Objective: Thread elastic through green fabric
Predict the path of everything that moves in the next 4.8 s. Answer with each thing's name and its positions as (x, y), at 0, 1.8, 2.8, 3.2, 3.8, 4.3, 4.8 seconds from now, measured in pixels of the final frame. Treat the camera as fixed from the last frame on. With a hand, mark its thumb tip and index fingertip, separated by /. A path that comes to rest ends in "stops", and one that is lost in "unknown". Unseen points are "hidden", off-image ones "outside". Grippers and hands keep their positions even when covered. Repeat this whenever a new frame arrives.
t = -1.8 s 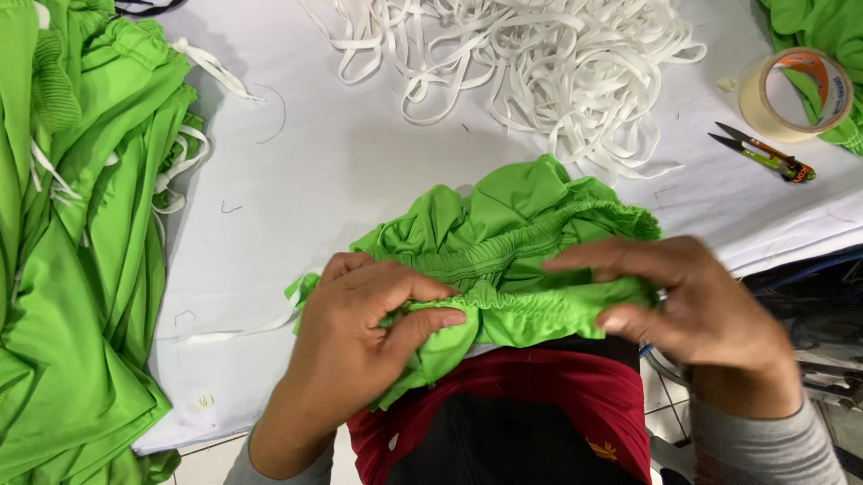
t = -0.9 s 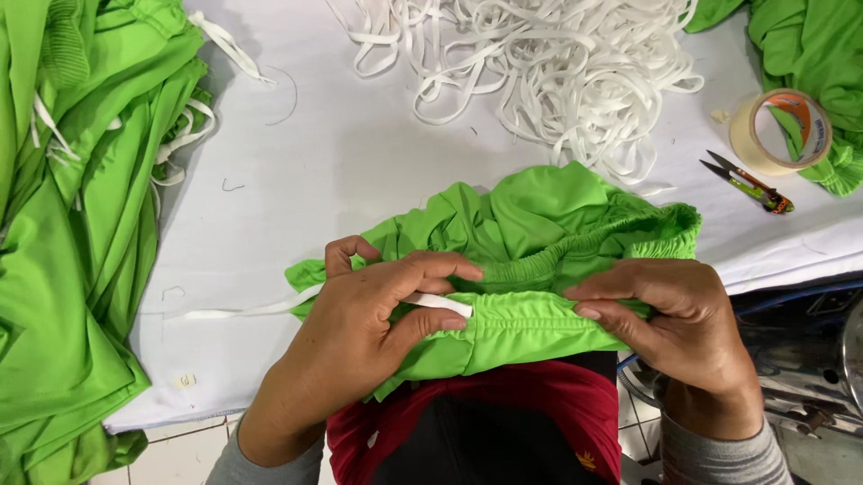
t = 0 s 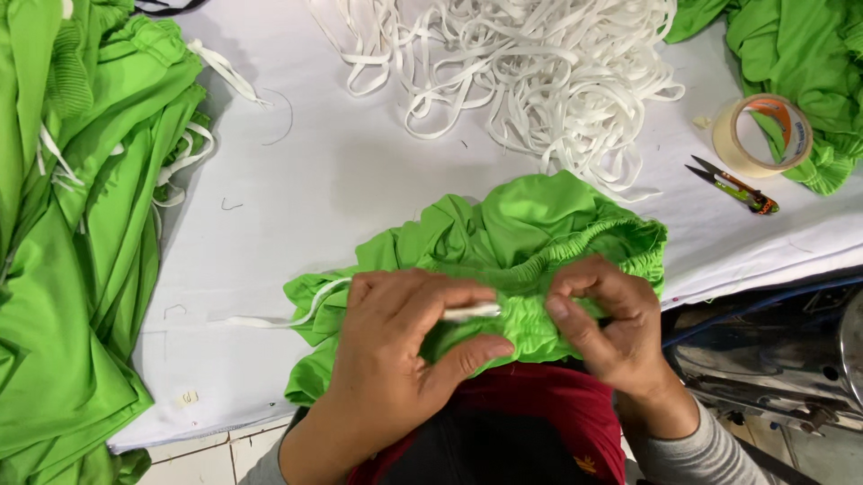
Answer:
green shorts: (512, 263) (615, 164) stops
white drawstring: (310, 310) (482, 269) (504, 273) (497, 270) (505, 259) stops
metal threading needle: (491, 310) (386, 304) (421, 323) (422, 322) (431, 330) stops
thread snips: (735, 186) hidden hidden hidden (426, 297) (436, 301) (423, 291)
left hand: (507, 344)/(485, 298) (348, 313)/(339, 317) (391, 286)/(410, 274) (398, 289)/(412, 266) (411, 294)/(415, 277) (416, 291)/(421, 281) (417, 296)/(419, 288)

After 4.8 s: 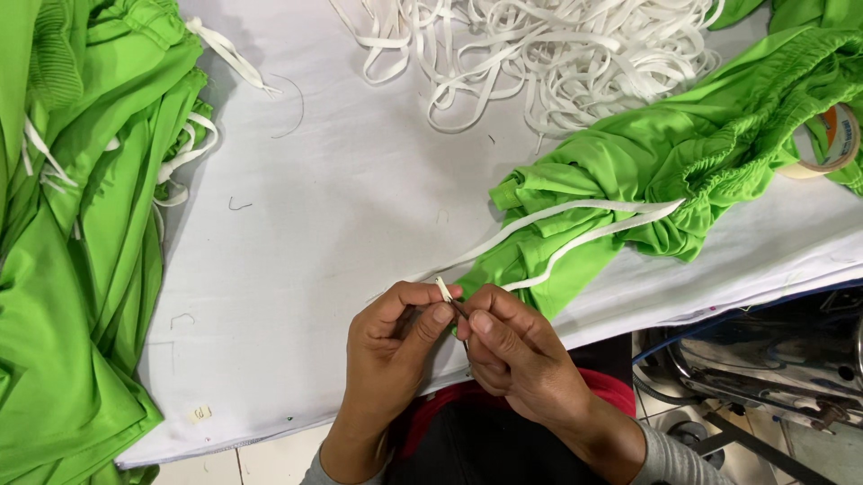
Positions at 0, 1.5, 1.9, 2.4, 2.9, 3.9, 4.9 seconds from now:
white drawstring: (546, 273) (550, 270) (550, 269) (548, 268) (552, 275) (559, 268) (561, 259)
metal threading needle: (465, 345) (471, 340) (469, 331) (469, 334) (490, 334) (475, 322) (480, 325)
thread snips: (465, 315) (475, 316) (473, 316) (465, 314) (509, 334) (505, 335) (480, 292)
left hand: (448, 311)/(450, 302) (451, 310)/(451, 297) (451, 310)/(451, 301) (451, 310)/(449, 306) (458, 308)/(456, 302) (460, 291)/(471, 276) (469, 290)/(480, 270)
right hand: (478, 315)/(467, 336) (497, 323)/(471, 312) (493, 320)/(476, 316) (475, 310)/(478, 310) (466, 342)/(474, 319) (478, 337)/(481, 309) (496, 293)/(482, 292)

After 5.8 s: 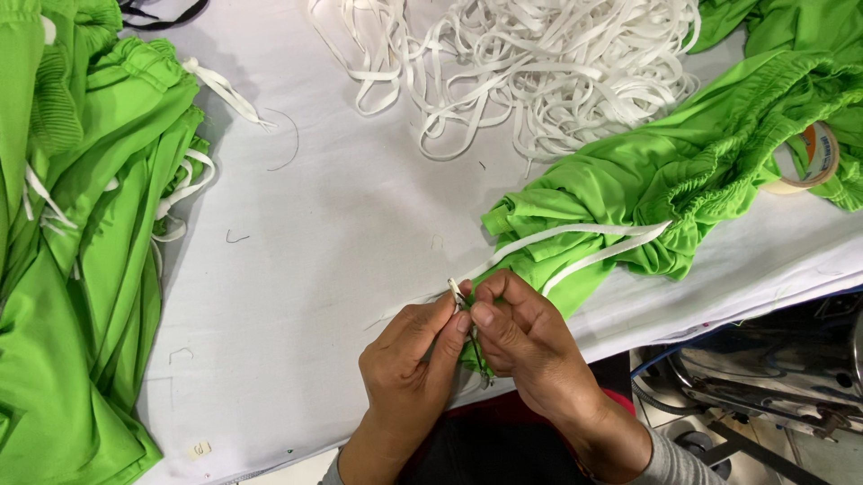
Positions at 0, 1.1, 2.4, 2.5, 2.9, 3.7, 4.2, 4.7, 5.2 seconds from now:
white drawstring: (552, 282) (555, 279) (543, 303) (548, 303) (549, 302) (552, 294) (560, 297) (564, 284) (559, 294)
metal threading needle: (476, 345) (473, 343) (473, 324) (479, 325) (488, 323) (509, 323) stops
thread snips: (469, 304) (489, 313) (526, 360) (532, 340) (516, 373) (571, 334) (544, 378) (556, 313) (557, 358)
left hand: (462, 320)/(456, 294) (463, 317)/(456, 294) (445, 308)/(464, 307) (453, 308)/(469, 315) (467, 301)/(482, 300) (452, 299)/(468, 298) (503, 305)/(499, 266) (471, 293)/(498, 305) (493, 304)/(491, 290)
right hand: (481, 308)/(486, 316) (485, 290)/(476, 307) (493, 343)/(484, 338) (501, 345)/(485, 353) (520, 346)/(501, 335) (538, 343)/(530, 367) (536, 348)/(532, 340) (526, 336)/(518, 359) (512, 341)/(512, 339)

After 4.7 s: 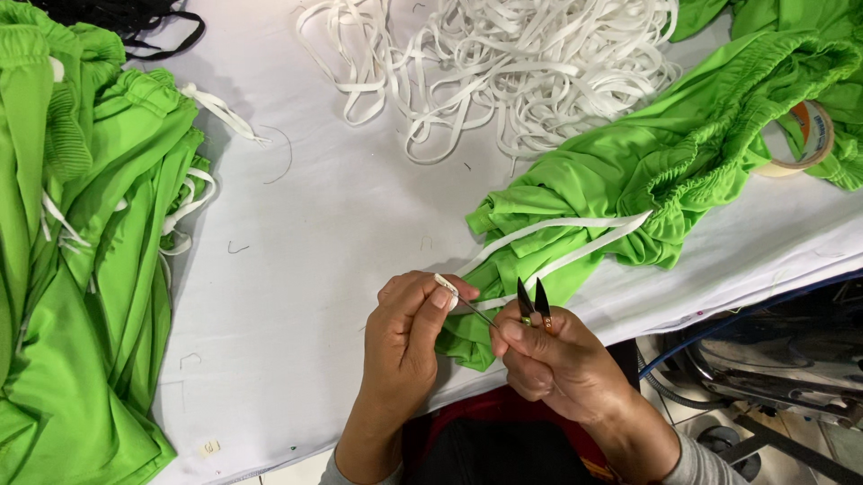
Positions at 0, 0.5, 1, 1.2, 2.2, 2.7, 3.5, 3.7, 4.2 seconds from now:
white drawstring: (533, 278) (528, 287) (576, 254) (567, 257) (475, 349) (474, 332) (483, 315) (523, 298) (501, 310)
metal threading needle: (480, 314) (481, 315) (473, 267) (463, 256) (486, 288) (415, 184) (399, 202) stops
thread snips: (534, 307) (535, 350) (503, 286) (493, 277) (519, 323) (472, 200) (531, 269) (652, 235) (612, 294)
left hand: (442, 291)/(472, 301) (465, 300)/(463, 287) (455, 294)/(451, 312) (450, 292)/(450, 303) (458, 302)/(451, 303) (406, 298)/(434, 313) (478, 336)/(474, 330) (461, 343)/(460, 330) (416, 368)/(423, 361)
right hand: (505, 330)/(498, 353) (491, 336)/(492, 334) (455, 285)/(460, 290) (457, 266)/(455, 276) (518, 293)/(508, 290) (427, 207)/(434, 200) (489, 271)/(497, 278) (606, 243)/(597, 230) (548, 323)/(559, 309)

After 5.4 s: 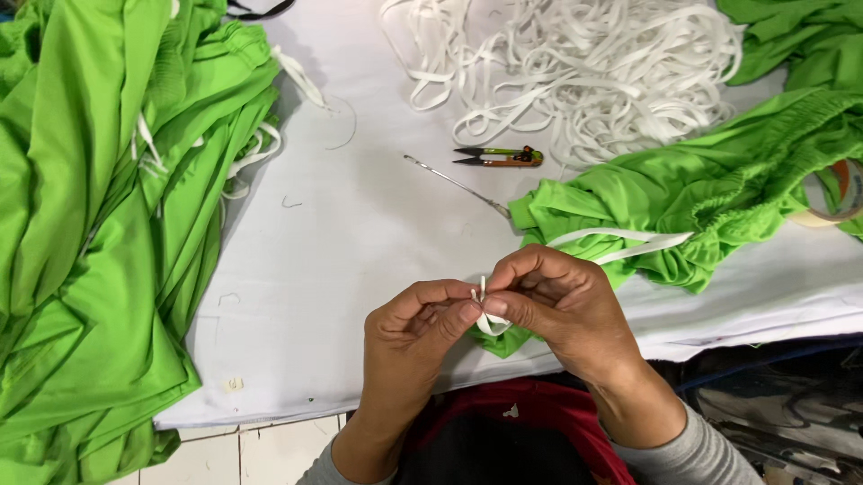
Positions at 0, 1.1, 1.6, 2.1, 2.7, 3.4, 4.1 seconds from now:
white drawstring: (496, 321) (590, 263) (573, 251) (630, 256) (631, 243) (664, 260) (632, 249)
left hand: (477, 309)/(473, 293) (545, 251)/(552, 267) (524, 272)/(510, 268) (619, 243)/(628, 254) (632, 223)/(638, 216) (649, 249)/(633, 222) (633, 239)/(625, 233)
right hand: (486, 306)/(494, 290) (603, 227)/(605, 214) (601, 307)/(602, 302) (653, 233)/(657, 224) (643, 248)/(617, 239) (671, 279)/(660, 265) (607, 262)/(625, 238)

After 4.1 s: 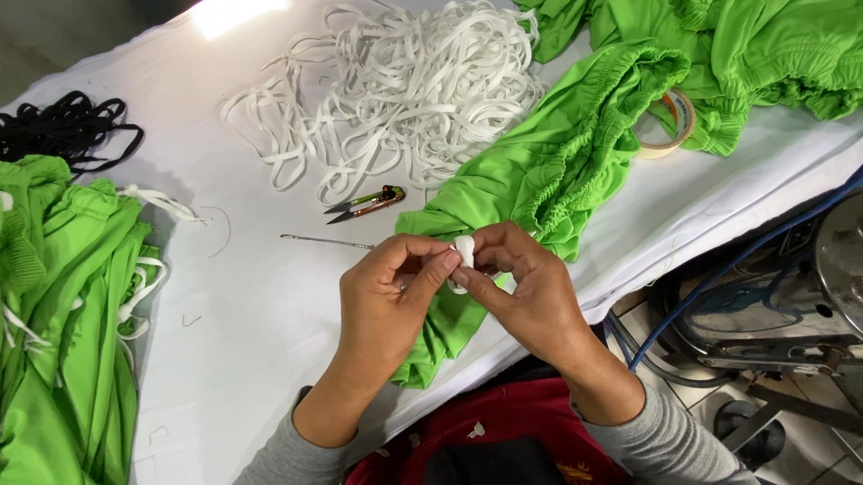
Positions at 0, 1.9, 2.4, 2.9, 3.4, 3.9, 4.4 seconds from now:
green shorts: (539, 182) hidden outside outside outside outside outside
white drawstring: (462, 259) hidden outside outside outside stops

